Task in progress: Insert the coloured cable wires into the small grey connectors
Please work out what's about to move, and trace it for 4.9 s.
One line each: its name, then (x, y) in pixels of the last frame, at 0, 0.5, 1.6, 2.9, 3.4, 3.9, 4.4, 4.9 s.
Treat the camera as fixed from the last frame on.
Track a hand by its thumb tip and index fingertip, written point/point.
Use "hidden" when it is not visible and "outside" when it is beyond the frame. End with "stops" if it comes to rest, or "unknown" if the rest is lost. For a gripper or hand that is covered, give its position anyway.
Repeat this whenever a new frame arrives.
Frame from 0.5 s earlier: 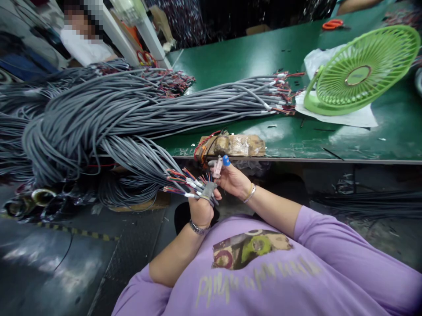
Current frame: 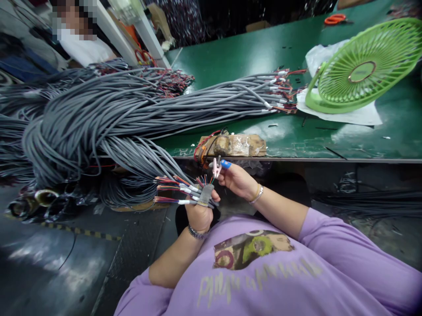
bundle of grey cables with coloured wire ends: (154, 164) (153, 164) (152, 166) (157, 172) (154, 169) (155, 165) (154, 167) (151, 168)
single grey cable: hidden hidden hidden (225, 191) (220, 199) (218, 202) (216, 205) (215, 207)
left hand: (209, 186)/(211, 189) (210, 184)/(209, 189) (211, 188)/(218, 191) (188, 210)/(194, 212) (224, 196)/(224, 195) (222, 196)/(220, 204) (217, 193)/(216, 201) (212, 191)/(213, 198)
right hand: (220, 158)/(215, 168) (219, 155)/(213, 168) (229, 161)/(224, 172) (242, 170)/(248, 172) (218, 188)/(225, 188) (212, 191)/(220, 187) stops

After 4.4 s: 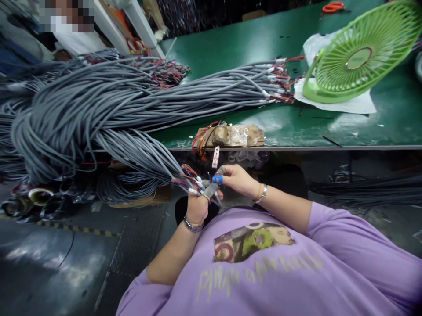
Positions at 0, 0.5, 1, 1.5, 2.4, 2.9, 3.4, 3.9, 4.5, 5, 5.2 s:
single grey cable: (216, 195) (215, 196) (217, 197) (217, 197) (215, 197) (215, 197) (214, 197) (212, 200) (214, 199) (212, 199) (212, 203)
left hand: (217, 183)/(216, 191) (212, 181)/(212, 188) (216, 184)/(215, 191) (213, 184)/(214, 190) (210, 184)/(212, 189) (211, 183)/(212, 189) (206, 179)/(206, 184) (207, 183)/(208, 191) (207, 180)/(208, 188) (206, 179)/(206, 189) (206, 182)/(204, 191)
right hand: (212, 181)/(219, 181) (212, 180)/(219, 180) (210, 178)/(217, 180) (209, 176)/(216, 178) (212, 177)/(217, 177) (211, 178)/(215, 179) (212, 182)/(217, 183) (208, 180)/(211, 179) (210, 179)/(215, 182) (215, 180)/(218, 181) (225, 156)/(221, 168)

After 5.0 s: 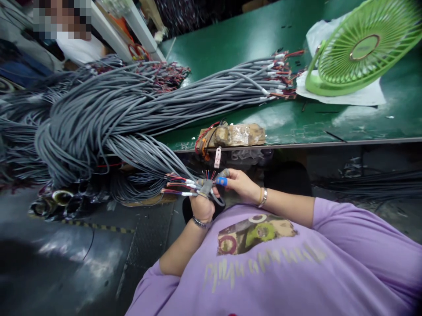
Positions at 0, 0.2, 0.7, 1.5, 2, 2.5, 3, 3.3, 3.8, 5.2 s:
left hand: (209, 180)/(210, 188) (209, 182)/(208, 190) (217, 180)/(215, 186) (219, 180)/(217, 187) (218, 178)/(216, 184) (219, 177)/(216, 183) (219, 177)/(216, 184) (218, 180)/(216, 188) (221, 182)/(221, 190) (218, 175)/(216, 182)
right hand: (218, 180)/(222, 181) (227, 156)/(224, 168) (222, 150)/(220, 162) (223, 143)/(212, 159) (218, 151)/(217, 161) (220, 144)/(213, 159) (223, 144)/(212, 158) (219, 151)/(215, 161) (217, 178)/(222, 177) (220, 144)/(215, 158)

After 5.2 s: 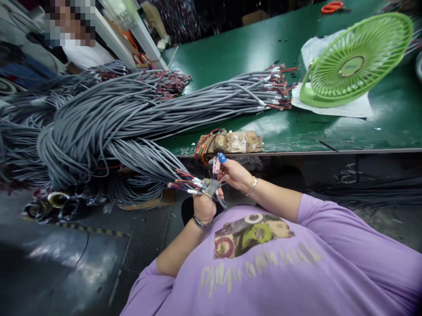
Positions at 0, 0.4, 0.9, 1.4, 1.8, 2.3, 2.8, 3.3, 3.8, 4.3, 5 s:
left hand: (216, 180)/(215, 187) (213, 184)/(213, 191) (213, 184)/(213, 191) (226, 193)/(224, 200) (220, 189)/(219, 194) (217, 187)/(217, 193) (214, 187)/(217, 192) (217, 180)/(218, 185) stops
right hand: (218, 150)/(214, 164) (219, 152)/(212, 165) (219, 168)/(217, 177) (215, 189)/(219, 188) (221, 185)/(223, 184) (215, 182)/(221, 183) (224, 158)/(219, 172) (220, 152)/(216, 166) (222, 150)/(213, 164) (221, 157)/(218, 167) (222, 150)/(214, 164)

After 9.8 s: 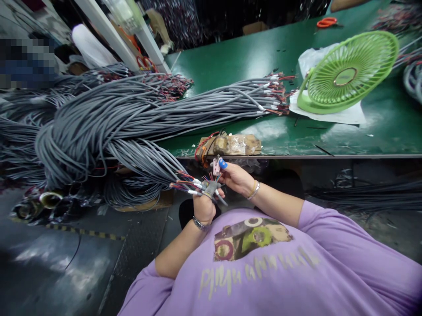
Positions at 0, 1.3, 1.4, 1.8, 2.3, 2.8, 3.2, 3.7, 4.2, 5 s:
left hand: (215, 180)/(215, 186) (222, 190)/(223, 197) (224, 193)/(224, 197) (219, 190)/(219, 195) (214, 187)/(215, 193) (211, 186)/(214, 194) (216, 189)/(217, 195) (213, 187)/(214, 194) (211, 185)/(213, 192) (209, 186)/(211, 191)
right hand: (219, 160)/(218, 168) (218, 186)/(222, 188) (216, 186)/(220, 187) (217, 187)/(221, 187) (216, 185)/(221, 186) (214, 182)/(220, 183) (209, 183)/(216, 183) (211, 180)/(219, 181) (212, 179)/(219, 183) (220, 169)/(222, 177)

